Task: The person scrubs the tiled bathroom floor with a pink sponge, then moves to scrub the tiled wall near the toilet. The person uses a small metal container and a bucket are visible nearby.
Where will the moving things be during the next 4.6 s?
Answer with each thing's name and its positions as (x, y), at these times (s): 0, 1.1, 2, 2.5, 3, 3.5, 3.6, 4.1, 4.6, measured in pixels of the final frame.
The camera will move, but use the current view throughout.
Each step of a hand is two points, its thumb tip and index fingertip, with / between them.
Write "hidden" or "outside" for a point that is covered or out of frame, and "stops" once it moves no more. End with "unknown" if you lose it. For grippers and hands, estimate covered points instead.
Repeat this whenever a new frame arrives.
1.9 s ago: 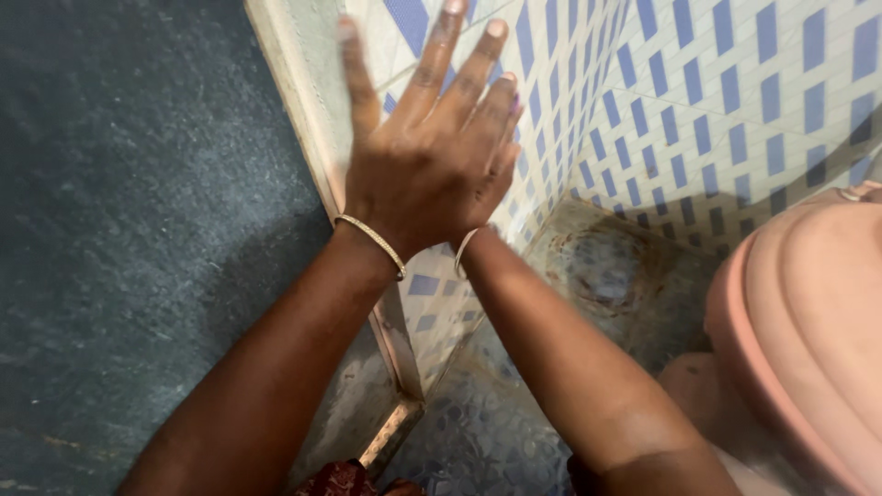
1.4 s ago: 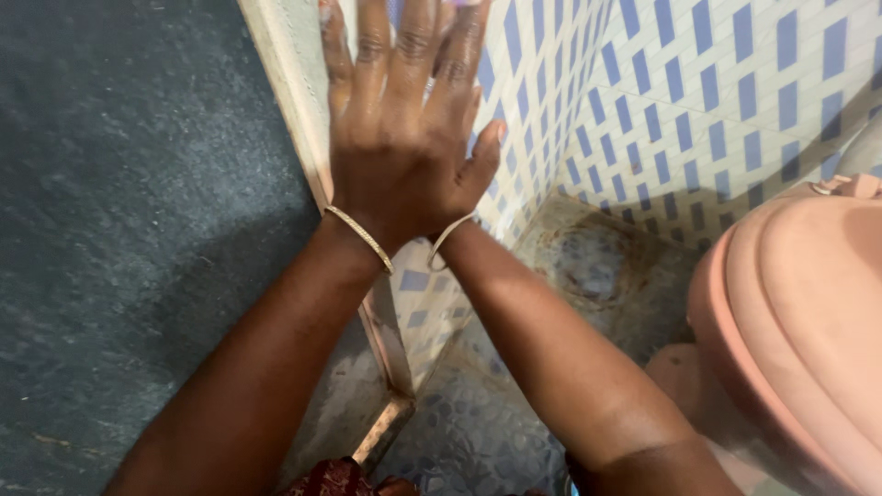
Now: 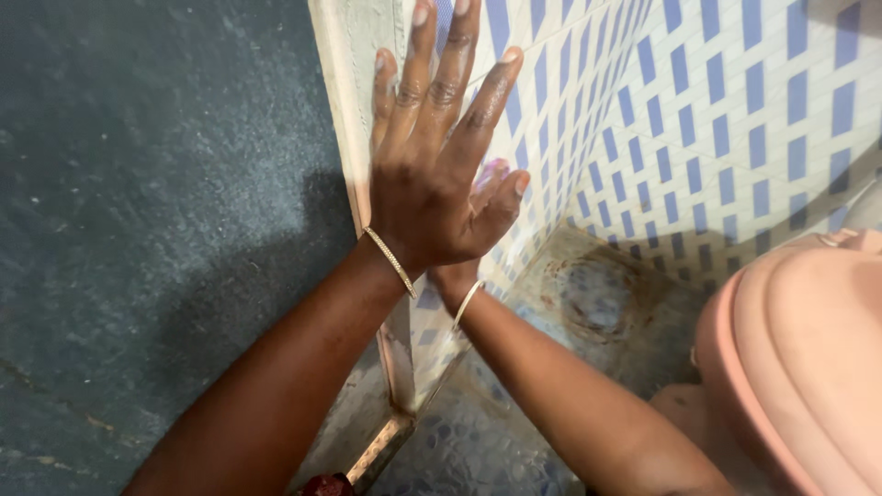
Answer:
pink-purple scrub sponge: (487, 172) (468, 141) (474, 138) (491, 131) (508, 123) (526, 114) (516, 161) (497, 115) (475, 62)
left hand: (524, 163)/(511, 59) (506, 236)/(497, 65) (511, 224)/(506, 61) (522, 225)/(516, 68) (516, 227)/(512, 68) (527, 227)/(517, 75) (527, 226)/(518, 73) (512, 223)/(510, 77) (514, 223)/(486, 67)
right hand: (420, 206)/(430, 171) (426, 205)/(439, 174) (430, 213)/(434, 188) (484, 241)/(467, 227) (424, 211)/(424, 183) (468, 126)/(483, 81) (462, 149)/(478, 107) (417, 191)/(436, 138) (461, 99)/(490, 48)

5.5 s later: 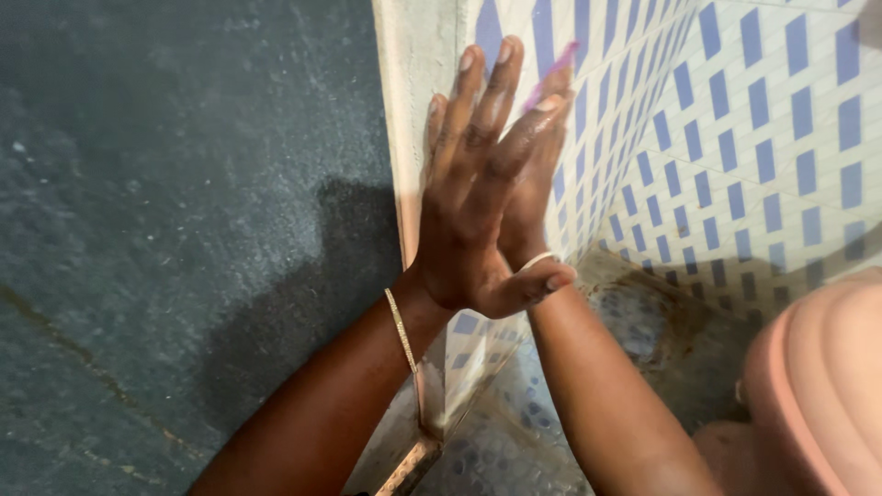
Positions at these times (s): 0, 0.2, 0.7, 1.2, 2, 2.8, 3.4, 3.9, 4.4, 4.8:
pink-purple scrub sponge: (551, 77) (568, 136) (568, 146) (568, 156) (561, 90) (523, 176) (540, 232) (526, 187) (578, 99) (560, 211)
left hand: (568, 268)/(540, 118) (569, 268)/(546, 124) (566, 268)/(544, 125) (564, 271)/(548, 131) (561, 274)/(547, 138) (560, 283)/(551, 142) (570, 288)/(558, 150) (569, 289)/(561, 150) (568, 287)/(563, 143) (572, 284)/(565, 153)
right hand: (508, 120)/(555, 62) (536, 152)/(575, 122) (444, 243)/(476, 196) (550, 170)/(575, 147) (500, 172)/(556, 113) (435, 244)/(461, 198) (519, 237)/(547, 225) (439, 253)/(476, 204) (538, 129)/(578, 88) (555, 210)/(569, 190)

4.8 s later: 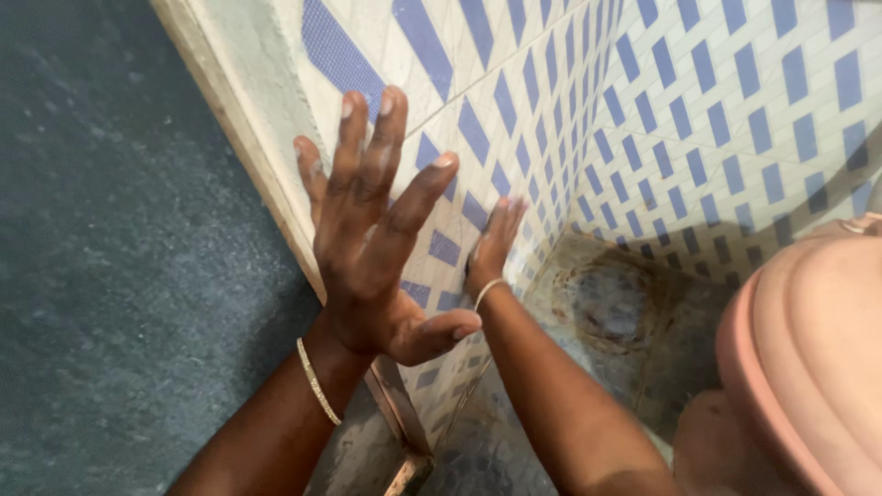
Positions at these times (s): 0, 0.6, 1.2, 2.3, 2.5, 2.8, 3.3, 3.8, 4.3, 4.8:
pink-purple scrub sponge: (510, 207) (451, 187) (513, 140) (495, 72) (432, 18) (360, 36) outside outside (477, 281) (419, 115)
left hand: (473, 314)/(449, 164) (464, 325)/(437, 160) (460, 327)/(428, 164) (462, 335)/(391, 172) (461, 335)/(385, 175) (459, 339)/(362, 185) (461, 345)/(369, 190) (464, 334)/(386, 183) stops
right hand: (503, 207)/(517, 183) (389, 240)/(428, 187) (479, 145)/(514, 113) (451, 94)/(503, 32) (419, 117)/(422, 30) (385, 170)/(319, 82) (396, 120)/outside (507, 39)/outside (448, 296)/(473, 276) (397, 204)/(422, 111)

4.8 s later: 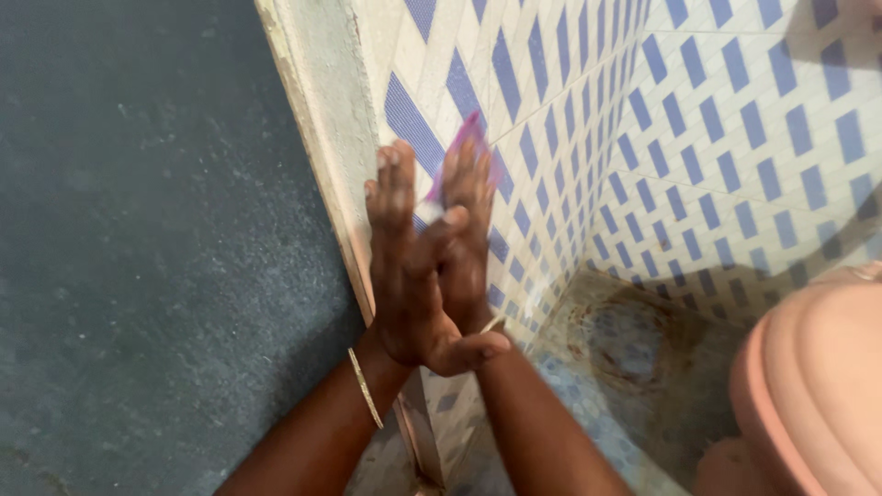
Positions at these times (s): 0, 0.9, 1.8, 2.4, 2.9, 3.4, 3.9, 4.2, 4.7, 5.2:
pink-purple scrub sponge: (464, 158) (540, 230) (475, 133) (520, 252) (481, 176) (515, 266) (465, 230) (517, 162) (497, 300) (467, 223)
left hand: (499, 339)/(447, 211) (499, 342)/(462, 217) (502, 340)/(464, 216) (497, 339)/(465, 217) (498, 340)/(464, 211) (497, 337)/(466, 222) (503, 339)/(468, 218) stops
right hand: (444, 230)/(465, 154) (519, 247)/(531, 217) (428, 207)/(466, 137) (501, 258)/(530, 239) (427, 231)/(464, 176) (489, 276)/(520, 259) (423, 278)/(464, 231) (481, 202)/(519, 157) (460, 318)/(502, 295) (413, 276)/(464, 225)

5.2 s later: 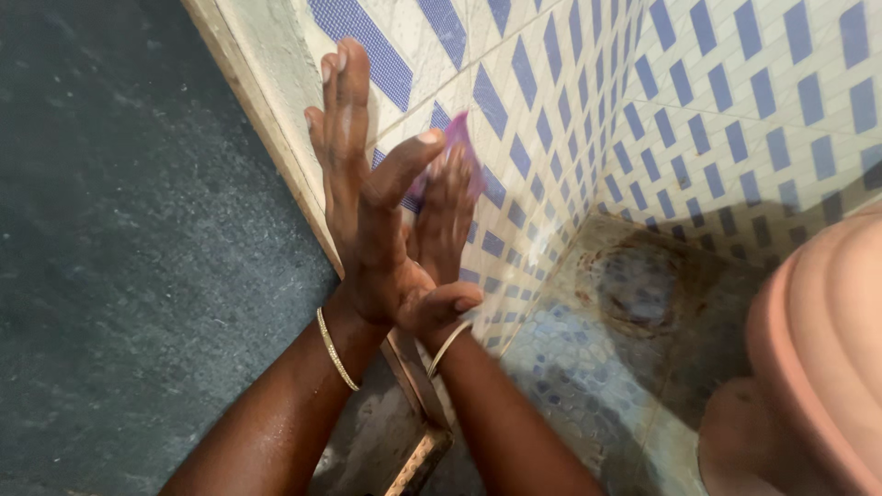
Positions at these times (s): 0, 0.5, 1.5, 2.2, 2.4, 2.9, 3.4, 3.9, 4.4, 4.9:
pink-purple scrub sponge: (449, 163) (522, 148) (508, 88) (493, 242) (468, 238) (493, 129) (520, 171) (473, 232) (478, 129) (519, 183)
right hand: (390, 226)/(447, 165) (486, 178)/(526, 142) (466, 128)/(509, 77) (454, 265)/(493, 239) (411, 274)/(469, 239) (441, 167)/(491, 114) (488, 185)/(519, 159) (418, 262)/(472, 228) (413, 179)/(471, 119) (485, 200)/(517, 174)

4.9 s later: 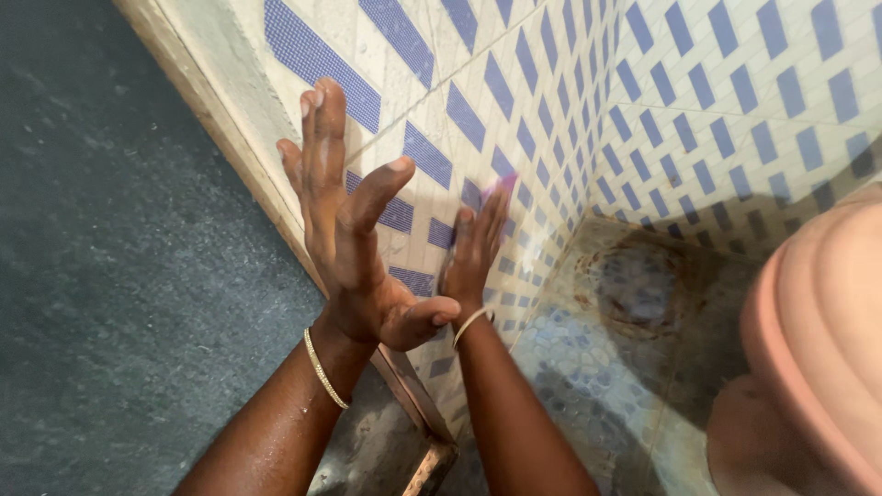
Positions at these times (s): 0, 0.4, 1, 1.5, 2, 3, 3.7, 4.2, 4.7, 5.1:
pink-purple scrub sponge: (500, 193) (460, 239) (447, 133) (501, 189) (435, 215) (507, 195) (395, 87) outside (496, 195) (396, 90)
left hand: (454, 305)/(403, 174) (453, 303)/(403, 175) (454, 309)/(405, 177) (452, 309)/(405, 177) (454, 310)/(404, 181) (451, 310)/(407, 180) (441, 309)/(387, 164) (442, 306)/(396, 162) (450, 297)/(397, 156) (400, 284)/(333, 88)
right hand: (467, 212)/(498, 184) (411, 268)/(458, 233) (383, 190)/(441, 125) (467, 203)/(498, 176) (395, 264)/(425, 211) (476, 205)/(510, 186) (337, 189)/(374, 98) outside (467, 192)/(498, 182) (333, 178)/(376, 93)

